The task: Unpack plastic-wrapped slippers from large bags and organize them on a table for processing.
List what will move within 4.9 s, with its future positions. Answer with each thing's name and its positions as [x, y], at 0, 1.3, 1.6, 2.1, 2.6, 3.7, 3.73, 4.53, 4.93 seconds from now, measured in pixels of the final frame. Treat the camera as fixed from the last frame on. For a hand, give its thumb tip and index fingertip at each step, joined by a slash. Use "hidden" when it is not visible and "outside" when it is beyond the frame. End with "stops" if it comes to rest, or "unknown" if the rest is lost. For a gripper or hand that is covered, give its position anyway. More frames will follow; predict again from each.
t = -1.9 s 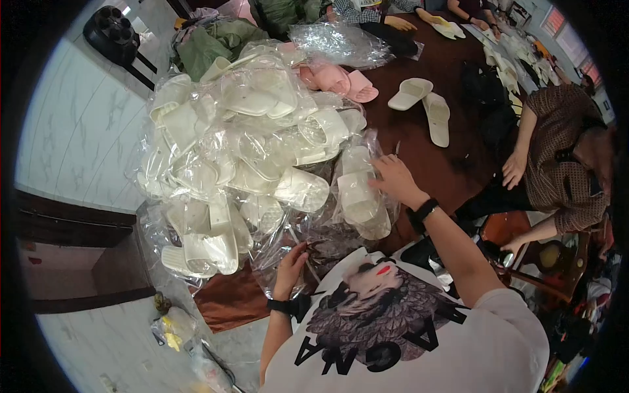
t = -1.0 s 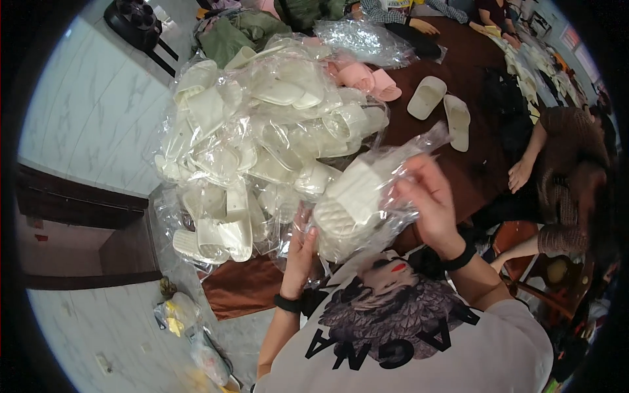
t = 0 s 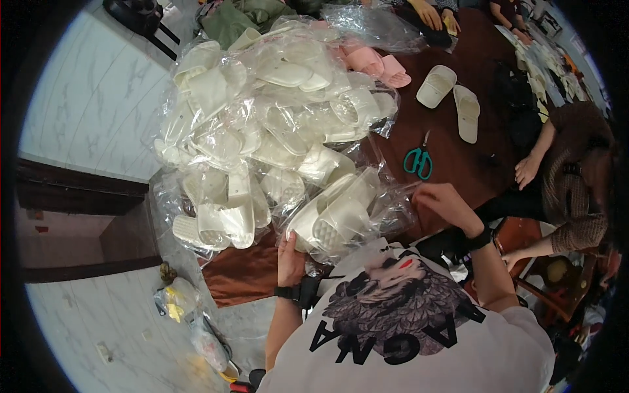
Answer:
pair of white slippers: [336, 213] [344, 209] [363, 206] [452, 129] [460, 116] stops
clear plastic bag: [352, 212] [368, 208] [372, 203] [338, 207] [334, 216] [356, 202] stops
pair of white slippers: [208, 81] [208, 81] [208, 81] [208, 81] [208, 81] [215, 51] [218, 42] [411, 81] [471, 42]
clear plastic bag: [208, 81] [208, 81] [208, 81] [208, 81] [208, 81] [208, 42] [212, 32] [416, 71] [471, 39]
clear plastic bag: hidden hidden hidden hidden hidden [189, 15] [193, 3] [414, 10] [376, 7]
left hand: [292, 233]/[297, 224] [295, 214]/[296, 196] [286, 213]/[297, 203] [260, 232]/[267, 223] [288, 229]/[252, 219] [176, 57]/[172, 52] [180, 48]/[176, 42] [363, 21]/[362, 13] [339, 35]/[336, 28]
right hand: [418, 207]/[414, 209] [385, 187]/[381, 165] [396, 179]/[397, 164] [485, 101]/[486, 102] [377, 216]/[357, 195] [372, 223]/[362, 202] [372, 216]/[363, 195] [474, 62]/[472, 63] outside

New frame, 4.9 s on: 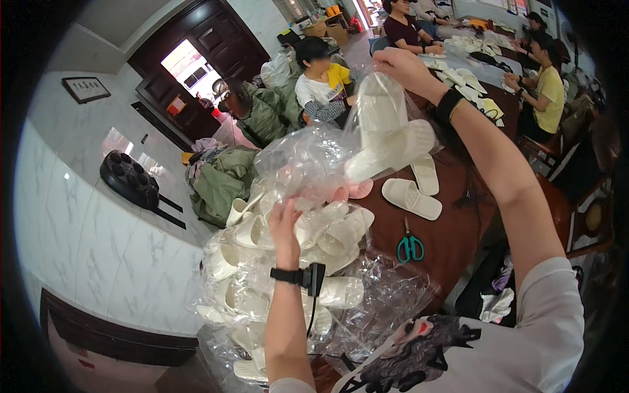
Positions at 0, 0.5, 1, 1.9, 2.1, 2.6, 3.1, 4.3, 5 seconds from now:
pair of white slippers: [386, 130] [382, 121] [391, 151] [391, 190] stops
clear plastic bag: [385, 126] [395, 119] [391, 142] [374, 111] [394, 143] [421, 219] [379, 289] [374, 298] [389, 289]
clear plastic bag: [305, 165] [366, 271] [382, 298] [382, 298] [382, 298] [382, 298] hidden hidden hidden
left hand: [293, 202]/[289, 195] [330, 323]/[322, 313] [335, 246]/[320, 230] [297, 112]/[303, 107] [311, 194]/[318, 187] [331, 305]/[310, 282] [324, 321]/[328, 318] [322, 344]/[328, 340] [353, 354]/[348, 350]
right hand: [377, 68]/[379, 63] [393, 67]/[397, 66] [376, 84]/[384, 93] [435, 61]/[428, 58] [476, 146]/[465, 119] [432, 207]/[431, 196] [409, 309]/[411, 304] [423, 266]/[412, 263] [401, 311]/[381, 300]

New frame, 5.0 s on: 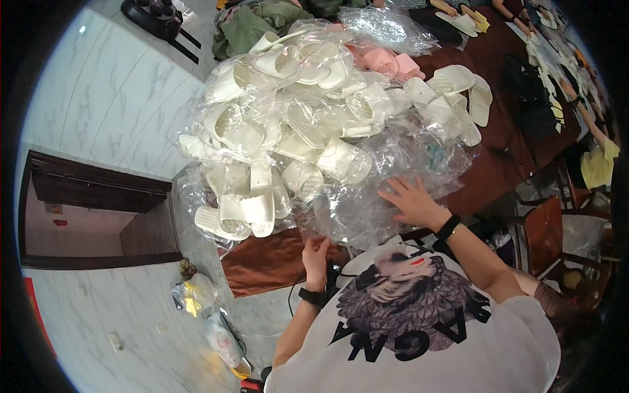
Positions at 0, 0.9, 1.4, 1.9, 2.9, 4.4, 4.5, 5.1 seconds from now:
clear plastic bag: [393, 187] [389, 187] [389, 192] [396, 189] [366, 208] stops
pair of white slippers: [248, 200] [248, 200] [248, 200] [248, 200] [248, 200] [225, 217] [224, 218] [273, 223]
clear plastic bag: [248, 200] [248, 200] [248, 200] [248, 200] [248, 200] [218, 222] [218, 221] [213, 224]
left hand: [328, 238]/[323, 233] [313, 232]/[299, 222] [333, 246]/[320, 227] [340, 244]/[324, 209] [303, 232]/[302, 221] [199, 255]/[197, 251] [195, 259]/[195, 255] [176, 272]/[176, 247]
right hand: [396, 216]/[383, 192] [368, 234]/[346, 219] [373, 239]/[350, 214] [367, 253]/[344, 247] [357, 240]/[354, 236] [385, 232]/[366, 209] [385, 232]/[366, 209] [364, 205]/[355, 192]

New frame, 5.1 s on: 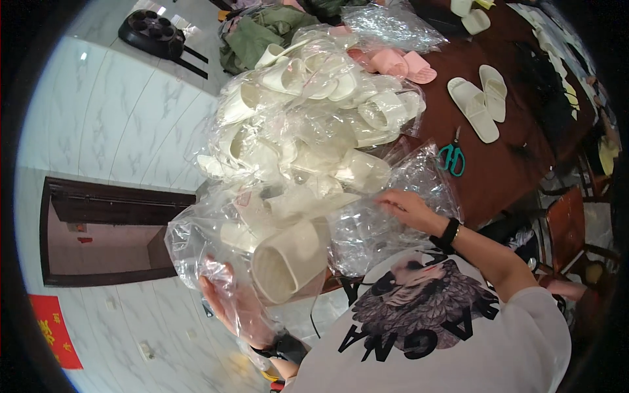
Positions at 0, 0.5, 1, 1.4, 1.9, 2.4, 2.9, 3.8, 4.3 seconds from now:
pair of white slippers: [295, 241] [333, 197] [326, 200] [436, 142] [422, 167] [389, 205] [396, 204] [388, 207] [381, 209]
clear plastic bag: [236, 255] [218, 243] [258, 259] [309, 268] [394, 232] [406, 217] stops
teal-handled scissors: [453, 155] [453, 155] [453, 155] [453, 155] [453, 155] [453, 155] [453, 155] [469, 150] [410, 214]
left hand: [205, 292]/[204, 269] [191, 283]/[187, 259] [255, 278]/[242, 272] [339, 265]/[351, 257] [340, 230]/[341, 226] [337, 227]/[332, 215] [392, 202]/[403, 190] [371, 217]/[371, 214] [372, 206]/[374, 204]
right hand: [385, 215]/[376, 202] [368, 207]/[362, 194] [347, 178]/[337, 186] [453, 91]/[446, 111] [445, 121]/[435, 137] [432, 172]/[430, 170] [457, 164]/[453, 153] [470, 161]/[470, 132] [427, 216]/[409, 196]

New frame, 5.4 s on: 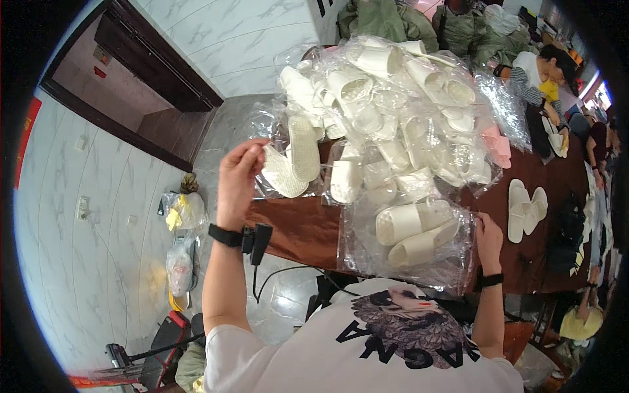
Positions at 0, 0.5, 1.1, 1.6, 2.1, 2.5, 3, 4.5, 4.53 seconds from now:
pair of white slippers: [417, 232] [421, 231] [415, 233] [410, 236] [497, 223] [562, 184] [565, 188] stops
clear plastic bag: [408, 246] [408, 246] [408, 246] [408, 246] [408, 245] [418, 236] [404, 229] [423, 236] [423, 236]
pair of white slippers: [411, 177] [411, 177] [411, 177] [411, 177] [411, 177] [411, 177] [411, 177] [345, 194] [344, 195]
clear plastic bag: [411, 177] [411, 177] [411, 177] [411, 177] [411, 177] [411, 177] [411, 177] [356, 200] [355, 200]
left hand: [256, 147]/[267, 141] [180, 175]/[185, 171] [249, 170]/[250, 165] [312, 220]/[309, 212] [345, 226]/[349, 226] [361, 230]/[346, 218] [340, 222]/[329, 206] [307, 163]/[305, 163] [311, 166]/[309, 167]
right hand: [480, 221]/[482, 213] [429, 231]/[435, 229] [452, 240]/[455, 242] [418, 243]/[424, 237] [497, 223]/[500, 221] [532, 176]/[539, 168] [373, 258]/[370, 229] [419, 209]/[419, 197] [419, 210]/[419, 199]

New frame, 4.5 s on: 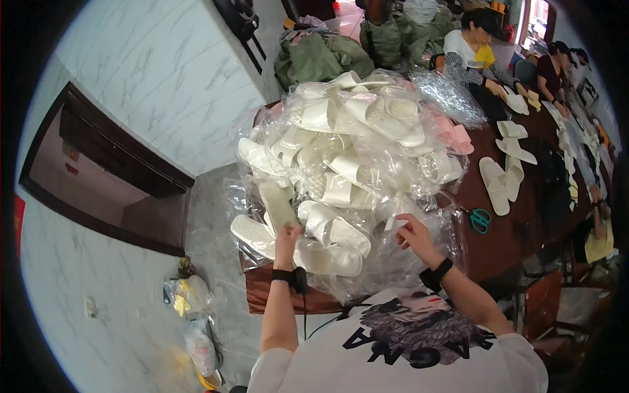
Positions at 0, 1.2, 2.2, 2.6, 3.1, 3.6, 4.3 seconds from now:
pair of white slippers: [330, 240] [412, 247] [417, 250] [427, 243] [489, 198] [414, 238] [412, 242]
clear plastic bag: [342, 241] [423, 246] [408, 251] [400, 250] [391, 252] [387, 258] [405, 252]
left hand: [291, 225]/[290, 225] [341, 250]/[351, 237] [351, 258]/[348, 253] [348, 264]/[352, 263] [331, 268]/[332, 268] [334, 267]/[329, 265] [390, 256]/[391, 249]
right hand: [401, 229]/[398, 219] [461, 220]/[451, 208] [442, 227]/[442, 222] [456, 218]/[457, 214] [521, 184]/[522, 180] [451, 220]/[451, 212] [474, 228]/[476, 214]

